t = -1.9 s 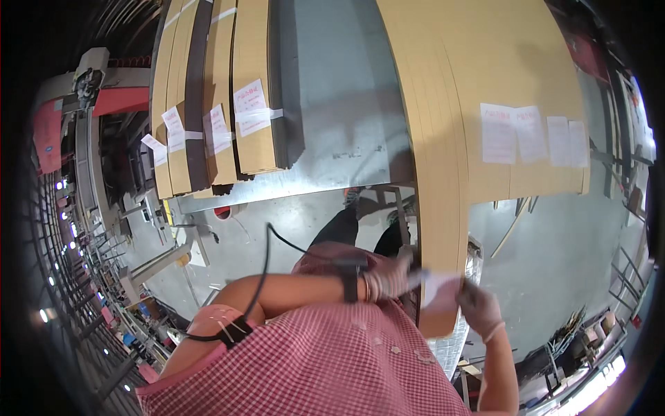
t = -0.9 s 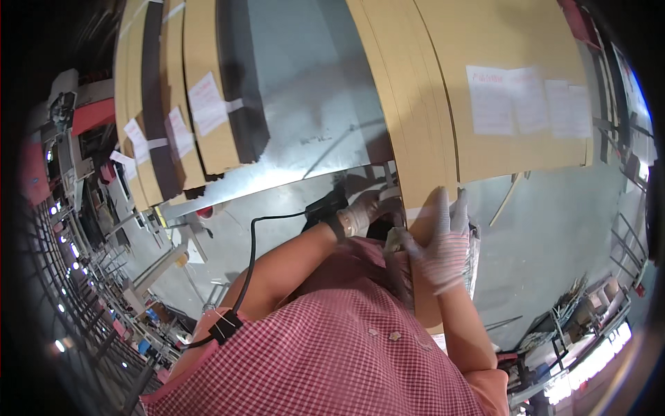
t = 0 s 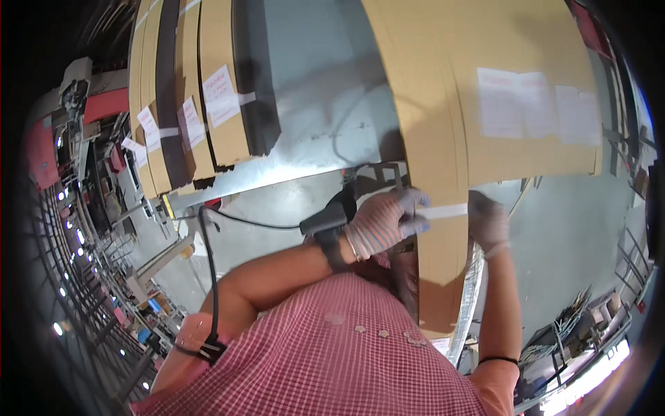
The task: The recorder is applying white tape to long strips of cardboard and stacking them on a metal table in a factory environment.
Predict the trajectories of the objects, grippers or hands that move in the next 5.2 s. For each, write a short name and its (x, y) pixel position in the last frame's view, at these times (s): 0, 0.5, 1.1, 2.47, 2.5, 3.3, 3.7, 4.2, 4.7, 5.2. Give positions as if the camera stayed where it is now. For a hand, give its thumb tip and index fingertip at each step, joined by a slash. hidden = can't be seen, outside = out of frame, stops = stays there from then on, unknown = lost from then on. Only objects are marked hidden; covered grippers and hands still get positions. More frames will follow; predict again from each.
labeled bundle of cardboard strips: (439, 187) (434, 309) (438, 316) (438, 316) (438, 316) outside outside stops
labeled bundle of cardboard strips: (473, 21) (473, 21) (473, 21) (473, 21) (473, 21) (473, 21) (473, 21) (473, 21) outside (470, 27)
roll of white tape: hidden hidden (431, 258) (479, 216) (476, 208) hidden hidden hidden hidden hidden
left hand: (424, 221)/(418, 197) (428, 248)/(423, 219) (408, 274)/(405, 280) (423, 219)/(416, 199) (424, 219)/(418, 198) (382, 45)/(369, 26) (367, 57)/(346, 34) (453, 112)/(429, 104) (461, 152)/(442, 152) (479, 194)/(468, 195)
right hand: (466, 200)/(464, 192) (469, 256)/(471, 237) (423, 293)/(415, 273) (457, 217)/(455, 211) (461, 208)/(459, 204) (487, 238)/(498, 216) (482, 217)/(484, 206) (514, 188)/(519, 176) (495, 196)/(496, 185) (502, 225)/(500, 208)

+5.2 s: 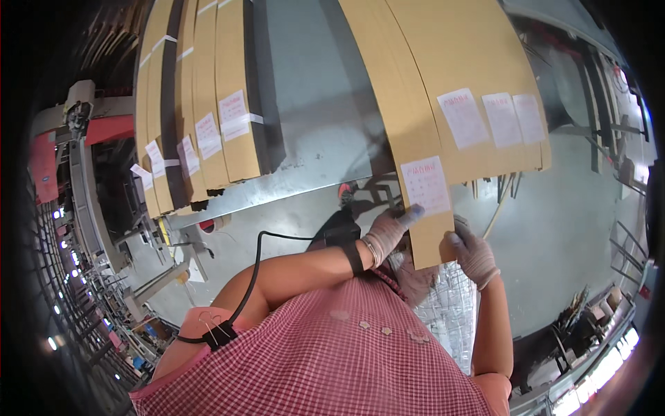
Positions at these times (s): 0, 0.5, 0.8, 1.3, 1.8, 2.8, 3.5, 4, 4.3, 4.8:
labeled bundle of cardboard strips: (393, 68) (396, 89) (396, 89) (404, 81) (394, 86) (394, 86) (430, 181) (424, 190) (430, 192) (439, 304)
roll of white tape: hidden (468, 221) (439, 220) (396, 218) (464, 207) (476, 212) (386, 214) (467, 212) (459, 221) (445, 238)
left hand: (422, 205)/(419, 208) (396, 245)/(396, 247) (414, 216)/(421, 204) (389, 219)/(390, 215) (417, 225)/(407, 203) (392, 233)/(393, 240) (386, 212)/(390, 214) (418, 224)/(414, 205) (416, 213)/(408, 196) (425, 233)/(422, 211)
right hand: (451, 231)/(452, 217) (455, 237)/(450, 227) (448, 198)/(437, 188) (414, 229)/(444, 192) (456, 209)/(454, 206) (460, 224)/(455, 216) (414, 237)/(444, 196) (447, 214)/(442, 207) (463, 201)/(462, 195) (457, 235)/(463, 215)

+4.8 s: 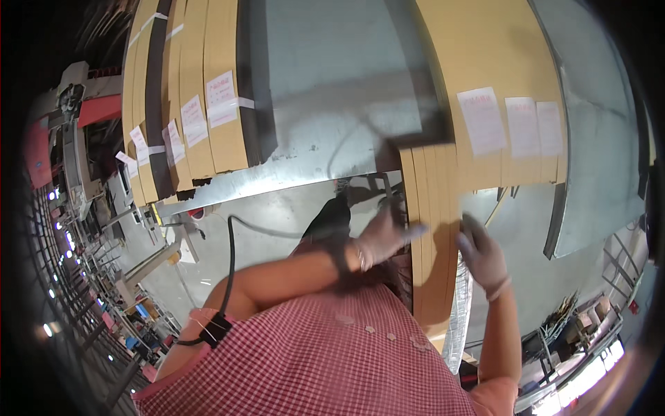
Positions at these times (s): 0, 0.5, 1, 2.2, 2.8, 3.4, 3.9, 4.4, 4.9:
labeled bundle of cardboard strips: (432, 310) (439, 323) (439, 323) (432, 309) outside outside stops
labeled bundle of cardboard strips: (453, 25) (453, 25) (453, 25) (453, 25) (453, 25) (453, 25) outside outside outside
labeled bundle of cardboard strips: (494, 31) (494, 31) (494, 31) (494, 31) (494, 31) (494, 31) outside (462, 38) (462, 38)
labeled bundle of cardboard strips: (526, 37) (526, 37) (526, 37) (526, 37) (526, 37) (513, 3) outside (496, 36) (496, 36)
roll of white tape: (446, 249) (428, 265) hidden hidden hidden hidden hidden hidden hidden
left hand: (425, 239)/(422, 213) (410, 281)/(410, 266) (413, 234)/(421, 220) (424, 223)/(416, 193) (432, 76)/(424, 56) (439, 141)/(437, 127) (428, 150)/(415, 132) (306, 218)/(316, 224) (382, 139)/(367, 132)
right hand: (458, 243)/(466, 221) (420, 289)/(418, 264) (461, 214)/(461, 201) (456, 206)/(459, 200) (438, 227)/(437, 202) (551, 81)/(549, 72) (517, 70)/(519, 59) (513, 199)/(520, 189) (453, 177)/(451, 171)

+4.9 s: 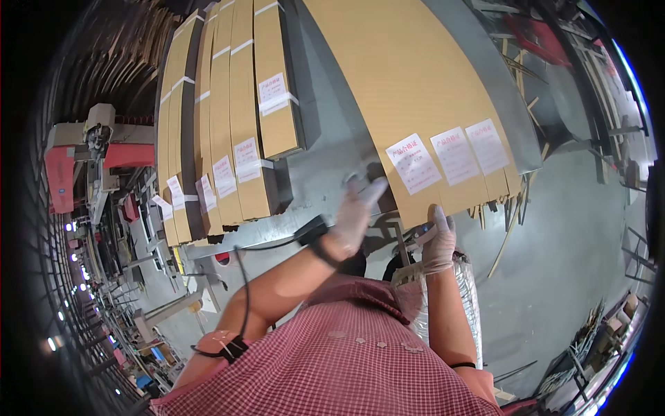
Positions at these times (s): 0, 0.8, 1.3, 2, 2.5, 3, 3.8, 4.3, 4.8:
labeled bundle of cardboard strips: (364, 50) (379, 99) (391, 127) (387, 129) (388, 123) (396, 128) (427, 220) (424, 217) (421, 215)
roll of white tape: hidden hidden (433, 271) (424, 260) (418, 252) (444, 240) (479, 222) (450, 234) (416, 247)
left hand: (375, 184)/(365, 181) (414, 216)/(415, 219) (418, 284)/(413, 279) (407, 240)/(413, 237) (421, 251)/(419, 239) (416, 237)/(402, 223) (401, 254)/(405, 257) (403, 249)/(405, 242) (423, 257)/(422, 238)
right hand: (439, 208)/(439, 204) (447, 240)/(449, 229) (427, 297)/(423, 277) (421, 258)/(448, 221) (415, 266)/(418, 238) (460, 229)/(460, 218) (466, 238)/(459, 223) (428, 257)/(448, 223) (406, 268)/(416, 235)

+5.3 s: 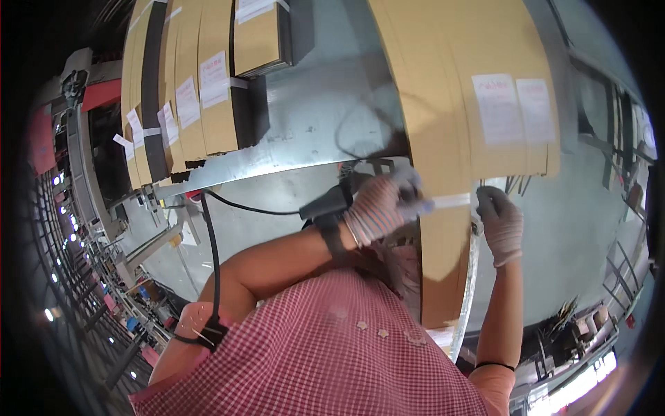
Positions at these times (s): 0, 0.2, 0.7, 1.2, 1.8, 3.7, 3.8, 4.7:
labeled bundle of cardboard strips: (443, 182) (443, 218) (443, 304) (443, 304) (436, 309) (346, 300) (343, 293) (345, 359)
roll of white tape: (437, 229) (442, 236) (452, 251) (450, 240) (447, 228) hidden hidden hidden
left hand: (427, 198)/(415, 177) (418, 213)/(409, 201) (406, 273)/(406, 273) (419, 219)/(423, 211) (427, 230)/(432, 206) (347, 334)/(349, 346) (345, 324)/(350, 336) (272, 408)/(299, 401)
right hand: (476, 197)/(477, 189) (469, 241)/(474, 216) (452, 270)/(446, 255) (481, 211)/(485, 196) (428, 238)/(479, 196) (351, 328)/(347, 326) (351, 319)/(346, 318) (359, 363)/(373, 352)

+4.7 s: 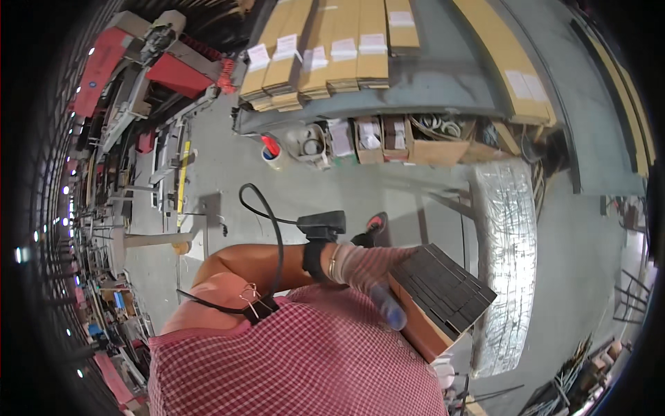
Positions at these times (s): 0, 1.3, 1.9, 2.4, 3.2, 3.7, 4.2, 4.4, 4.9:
labeled bundle of cardboard strips: (436, 307) outside outside stops
labeled bundle of cardboard strips: (488, 26) (488, 26) (475, 19) (477, 23) (496, 72) (497, 83) (476, 44) (479, 43) (483, 51)
roll of white tape: hidden hidden hidden hidden hidden (545, 143) (509, 150) (493, 153) (543, 150)
left hand: (394, 320)/(445, 281) (309, 55)/(305, 53) (499, 97)/(488, 101) (502, 96)/(493, 98) (524, 138)/(517, 146) (505, 150)/(505, 155) (484, 177)/(484, 180) (496, 156)/(496, 155) (520, 152)/(510, 144)
right hand: (407, 374)/(421, 362) (538, 179)/(537, 176) (530, 208)/(527, 207) (522, 122)/(514, 120) (540, 166)/(537, 159) (542, 146)/(535, 148) (521, 154)/(530, 133) (514, 159)/(527, 132) (533, 150)/(533, 153)

